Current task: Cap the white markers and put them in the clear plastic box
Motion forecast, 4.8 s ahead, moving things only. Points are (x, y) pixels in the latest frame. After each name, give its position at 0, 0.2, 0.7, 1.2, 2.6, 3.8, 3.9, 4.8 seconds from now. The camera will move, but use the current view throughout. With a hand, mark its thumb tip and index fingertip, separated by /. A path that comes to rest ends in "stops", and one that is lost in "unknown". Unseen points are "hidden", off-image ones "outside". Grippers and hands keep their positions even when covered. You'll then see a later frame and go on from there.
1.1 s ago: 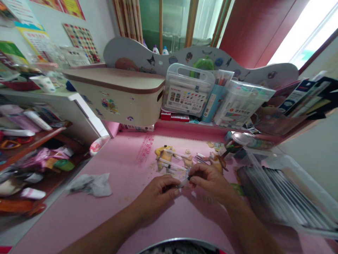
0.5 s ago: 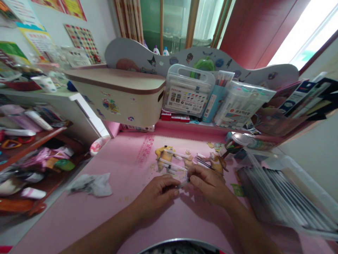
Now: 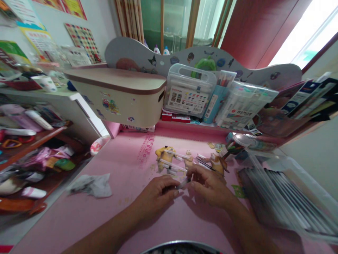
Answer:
white translucent marker: (181, 186) (180, 188) (180, 189) (181, 189) (167, 192) (162, 175) (164, 173) (167, 172)
left hand: (182, 193)/(183, 197) (182, 193)/(183, 198) (181, 194)/(183, 197) (181, 195)/(181, 198) (177, 184)/(174, 180) (164, 168)/(165, 170) (165, 169)/(165, 171) (170, 169)/(168, 170)
right hand: (190, 182)/(188, 181) (189, 179)/(194, 189) (188, 181)/(193, 191) (187, 180)/(195, 193) (214, 172)/(213, 175) (215, 174)/(215, 176) (214, 174)/(215, 175) (186, 176)/(185, 177)

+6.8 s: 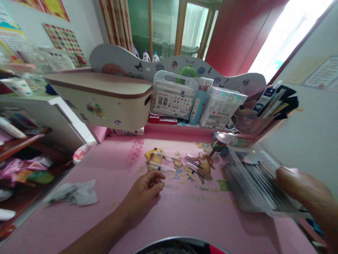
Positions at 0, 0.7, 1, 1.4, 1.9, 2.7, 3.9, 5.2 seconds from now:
white translucent marker: (162, 167) (162, 167) (162, 167) (166, 163) (149, 170) (162, 179) (159, 180) (167, 183)
left hand: (167, 184)/(164, 181) (166, 183)/(163, 182) (163, 181)/(160, 183) (165, 184)/(166, 181) (154, 167)/(156, 169) (166, 181)/(167, 182) (163, 180)/(164, 180) (168, 188)/(169, 188)
right hand: (276, 175)/(280, 184) (220, 174)/(214, 172) (178, 170)/(176, 172) (177, 170)/(175, 172) (201, 173)/(198, 174) (188, 170)/(190, 168) (197, 162)/(196, 162) (177, 177)/(177, 174)

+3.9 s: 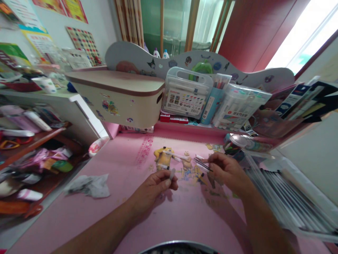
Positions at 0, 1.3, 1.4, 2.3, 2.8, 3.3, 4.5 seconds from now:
white translucent marker: (169, 181) (177, 184) (177, 185) (179, 188) (178, 186) (177, 186) (160, 181)
left hand: (173, 181)/(174, 181) (178, 189)/(179, 189) (178, 191)/(180, 189) (175, 195)/(179, 202) (174, 193)/(179, 199) (175, 193)/(180, 198) (165, 172)/(167, 174)
right hand: (209, 165)/(208, 164) (188, 179)/(187, 175) (189, 179)/(187, 177) (190, 188)/(189, 188) (190, 186)/(189, 187) (190, 186)/(189, 186) (193, 170)/(192, 176)

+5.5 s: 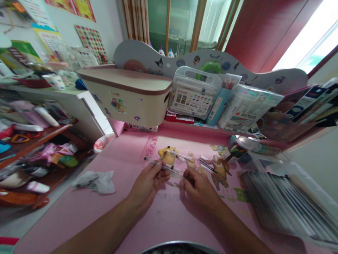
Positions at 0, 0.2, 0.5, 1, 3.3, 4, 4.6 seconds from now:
white translucent marker: (181, 157) (181, 157) (181, 157) (181, 157) (181, 157) (180, 157) (168, 171)
left hand: (161, 165)/(163, 164) (163, 165)/(165, 165) (164, 163)/(164, 165) (171, 168)/(167, 168) (182, 190)/(181, 185) (167, 168)/(166, 168) (174, 170)/(173, 176)
right hand: (185, 182)/(183, 183) (185, 181)/(184, 182) (187, 179)/(185, 180) (184, 182)/(181, 182) (282, 190)/(280, 185) (189, 159)/(188, 159) (206, 175)/(201, 176)

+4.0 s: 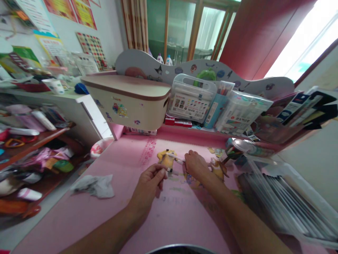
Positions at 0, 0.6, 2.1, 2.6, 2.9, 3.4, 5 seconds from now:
white translucent marker: (179, 159) (167, 173) (166, 174) (160, 168) (160, 167) (162, 169) (166, 175)
thin black ink refill: hidden hidden (219, 155) (189, 179) (185, 182) (188, 184) hidden
left hand: (166, 171)/(165, 170) (173, 173)/(172, 179) (169, 169)/(169, 174) (159, 165)/(163, 165) (159, 165)/(163, 165) (162, 167)/(166, 168) (167, 172)/(170, 176)
right hand: (188, 162)/(187, 161) (204, 177)/(200, 178) (220, 166)/(219, 163) (204, 198)/(197, 193) (203, 200)/(196, 197) (205, 200)/(198, 196) unknown

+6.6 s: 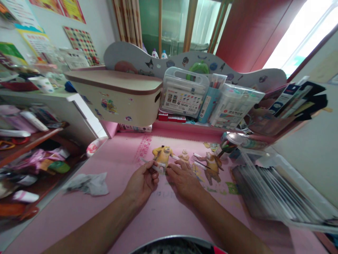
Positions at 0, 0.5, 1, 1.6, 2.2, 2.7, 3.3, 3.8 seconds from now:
white translucent marker: (152, 166) (152, 166) (159, 168) stops
left hand: (153, 164)/(155, 164) (153, 163)/(154, 164) (160, 168)/(163, 167) (163, 170)/(165, 167) (165, 170)/(166, 167) (166, 169)/(166, 167) (169, 171)/(167, 168) (169, 171)/(167, 168)
right hand: (168, 179)/(164, 172) (170, 175)/(164, 171) (184, 167)/(181, 165) (179, 172)/(179, 170) (179, 173)/(177, 172) (180, 174)/(179, 171) (179, 173)/(179, 180) (178, 174)/(178, 176)

